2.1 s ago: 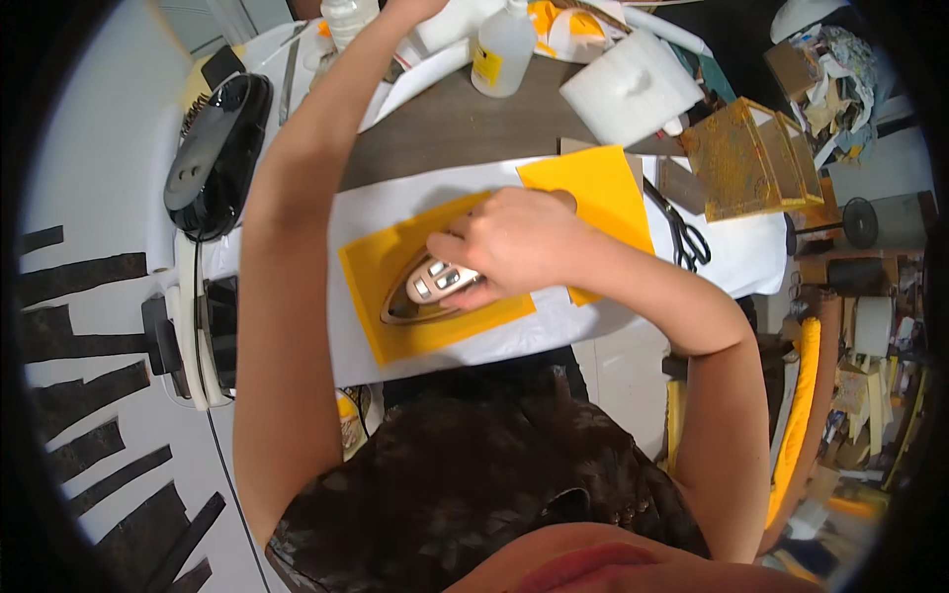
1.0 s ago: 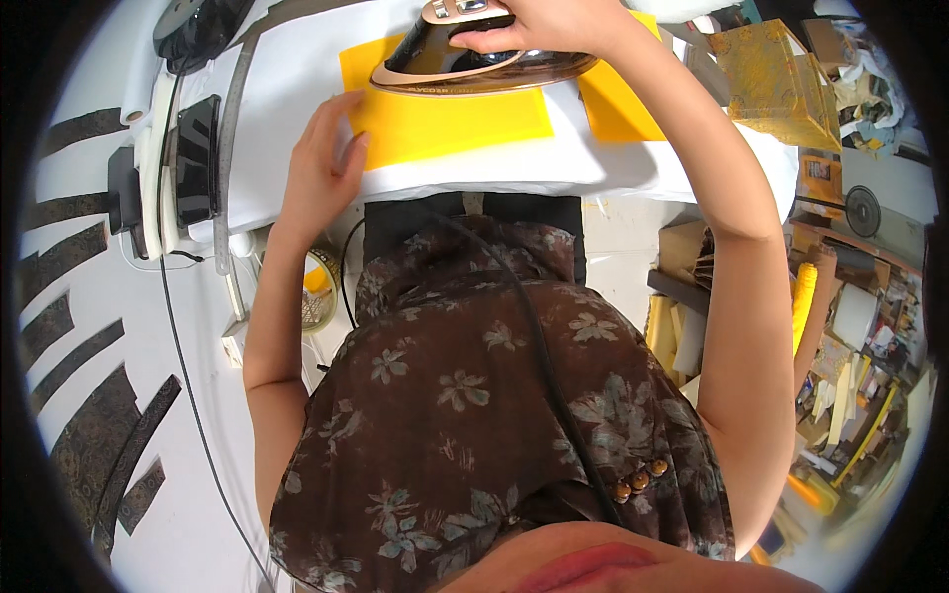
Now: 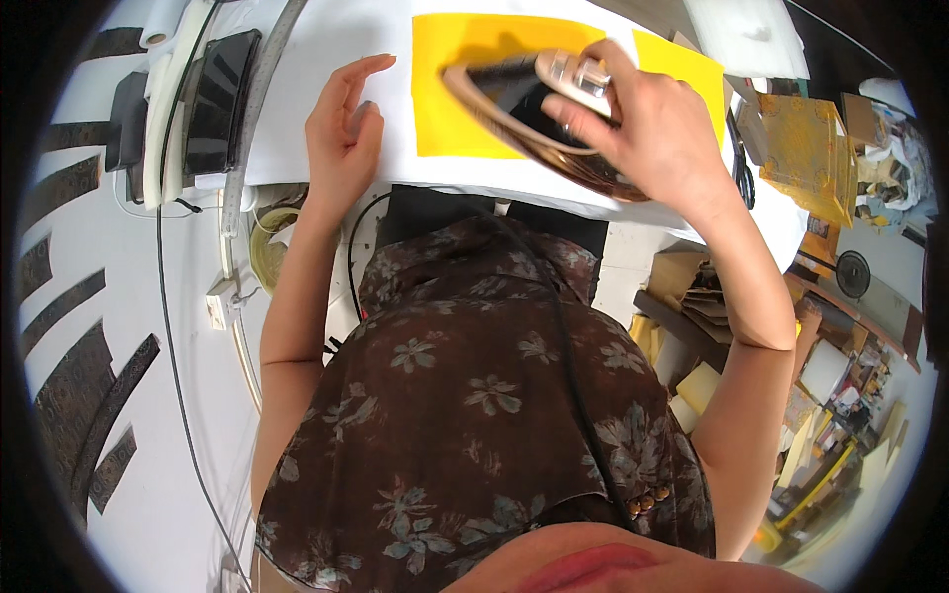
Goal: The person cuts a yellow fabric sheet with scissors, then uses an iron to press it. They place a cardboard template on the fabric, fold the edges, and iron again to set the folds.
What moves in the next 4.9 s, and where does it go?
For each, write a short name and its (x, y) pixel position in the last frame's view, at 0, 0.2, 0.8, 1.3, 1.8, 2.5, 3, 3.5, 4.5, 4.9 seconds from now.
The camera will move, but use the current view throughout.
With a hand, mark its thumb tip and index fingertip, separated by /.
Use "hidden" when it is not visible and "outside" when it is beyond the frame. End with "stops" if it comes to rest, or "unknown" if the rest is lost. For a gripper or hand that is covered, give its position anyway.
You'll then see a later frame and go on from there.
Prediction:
black and copper iron: (549, 119) (557, 107) (432, 144) (530, 116) (565, 40) (523, 141) (631, 231) (674, 204) hidden outside
yellow fabric-covered cardboard panel: (482, 82) (482, 82) (482, 82) (482, 82) (482, 82) (482, 82) (531, 57) outside (148, 94) (188, 54)
left hand: (367, 112)/(382, 64) (365, 114)/(377, 71) (344, 110)/(323, 67) (353, 107)/(356, 76) (384, 82)/(372, 47) (430, 13)/(430, 1) (450, 15)/(446, 7) (389, 31)/(372, 15) (165, 187)/(151, 187) (189, 151)/(177, 149)
right hand: (562, 108)/(596, 73) (559, 52)/(563, 17) (392, 44)/(428, 0) (543, 26)/(561, 4) outside (550, 161)/(536, 115) (685, 285)/(695, 230) (710, 252)/(744, 210) unknown

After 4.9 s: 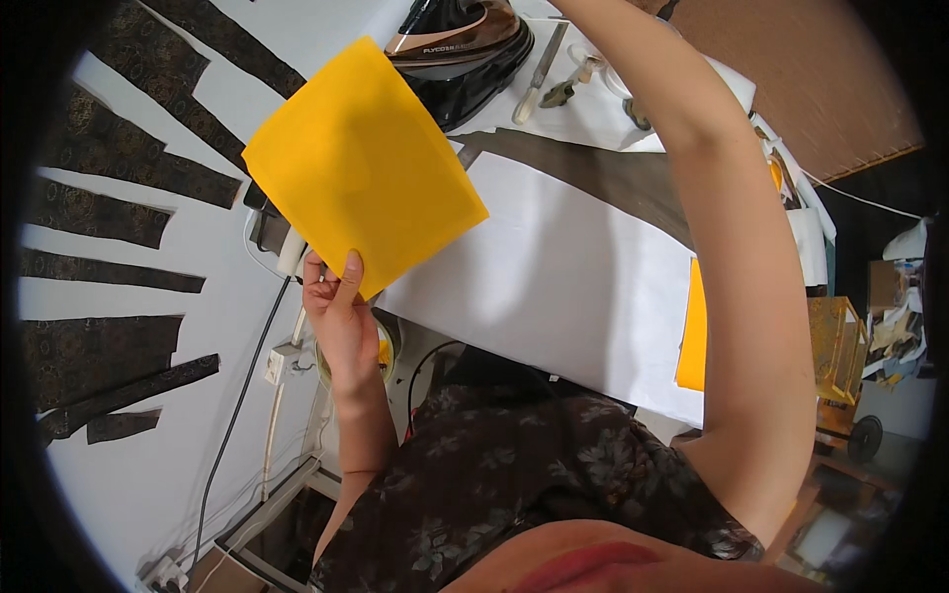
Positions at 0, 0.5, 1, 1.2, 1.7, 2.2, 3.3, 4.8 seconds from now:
black and copper iron: (452, 30) (464, 35) (522, 83) stops
yellow fabric-covered cardboard panel: (365, 166) (378, 166) (594, 233) (542, 186) (578, 245) (497, 229) stops
yellow fabric sheet: (692, 326) (692, 326) (692, 326) (692, 326) (692, 326) (699, 317) (636, 309) (652, 339)
left hand: (347, 257)/(334, 246) (362, 265)/(347, 251) (499, 300)/(517, 247) (474, 276)/(474, 252) (514, 284)/(514, 264) (625, 353)/(647, 320) (595, 366)/(624, 353) (645, 384)/(658, 371)
right hand: outside outside (614, 264)/(608, 244) (736, 338)/(734, 324) (753, 378)/(766, 368) (713, 338)/(734, 334) (671, 362)/(665, 360) (661, 379)/(656, 376)

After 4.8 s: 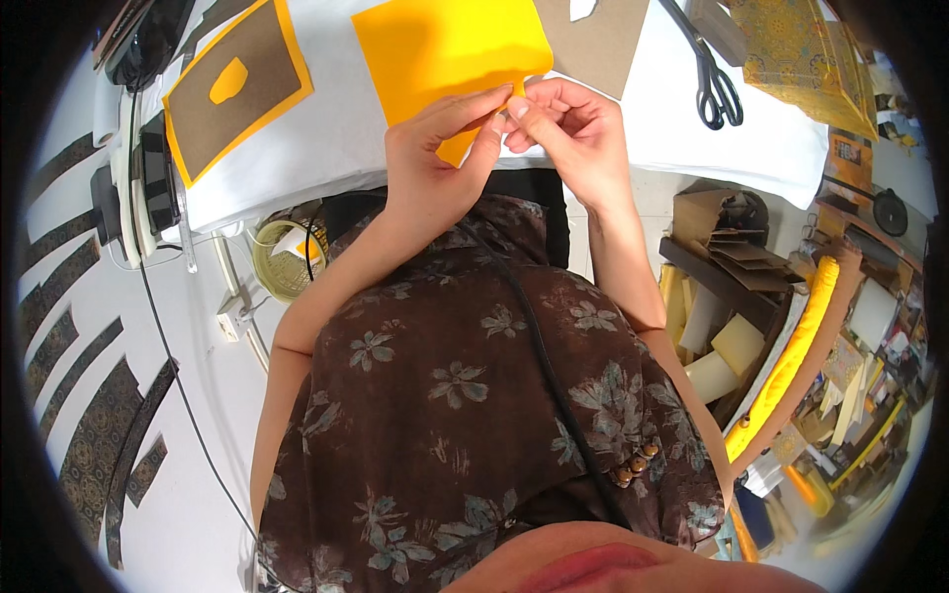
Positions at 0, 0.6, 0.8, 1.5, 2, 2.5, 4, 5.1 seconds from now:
yellow fabric sheet: (449, 56) (458, 61) (456, 58) (455, 62) (447, 60) (499, 76) (389, 53) (412, 54)
white backing paper: hidden hidden hidden (498, 139) (498, 114) (590, 117) (442, 49) (548, 22)
left hand: (497, 123)/(505, 97) (490, 124)/(497, 105) (478, 119)/(488, 109) (492, 119)/(497, 115) (432, 70)/(448, 77) (430, 21)/(451, 24) (406, 58)/(354, 18) (408, 115)/(374, 28)
right hand: (513, 106)/(508, 106) (512, 115)/(508, 114) (501, 119)/(501, 116) (514, 124)/(508, 123) (531, 128)/(525, 134) (662, 151)/(662, 162) (449, 48)/(465, 79) (596, 21)/(606, 40)

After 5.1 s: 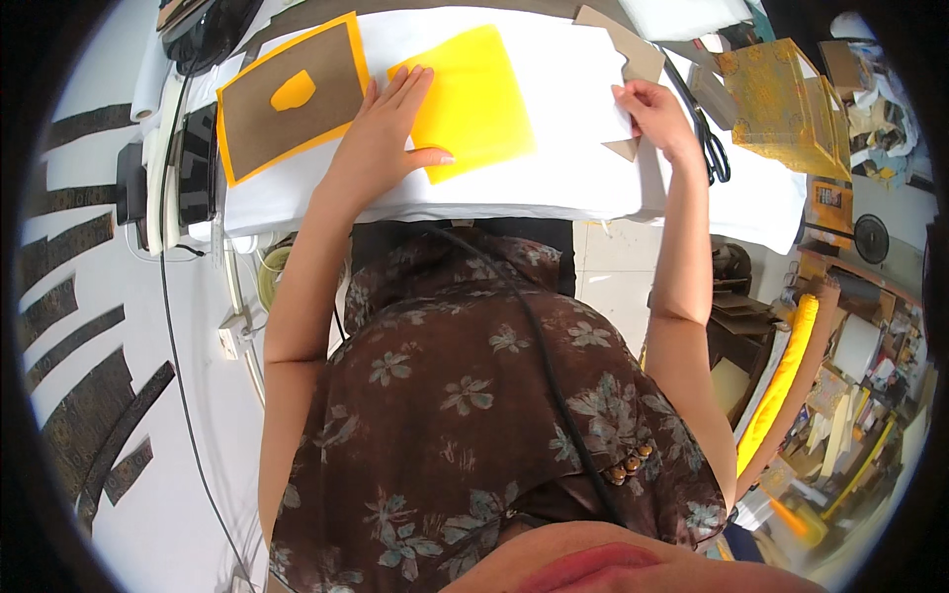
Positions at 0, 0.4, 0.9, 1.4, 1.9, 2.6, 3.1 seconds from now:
yellow fabric sheet: (469, 104) (505, 114) stops
white backing paper: (572, 89) (635, 138) (666, 290) (631, 264) hidden hidden hidden
cardboard template with cutout: (630, 56) (630, 56) (630, 56) (630, 56) (649, 85) (613, 103) (522, 98)
left hand: (447, 158)/(429, 74) (435, 167)/(443, 80) (412, 152)/(439, 80) (484, 181)/(509, 134) (497, 181)/(513, 133) (476, 92)/(476, 73) (453, 143)/(461, 108)
right hand: (610, 89)/(616, 106) (693, 134)/(695, 144) (666, 302)/(665, 307) (713, 218)/(718, 212) (649, 58)/(660, 25) (652, 125)/(674, 116) (628, 83)/(621, 62)

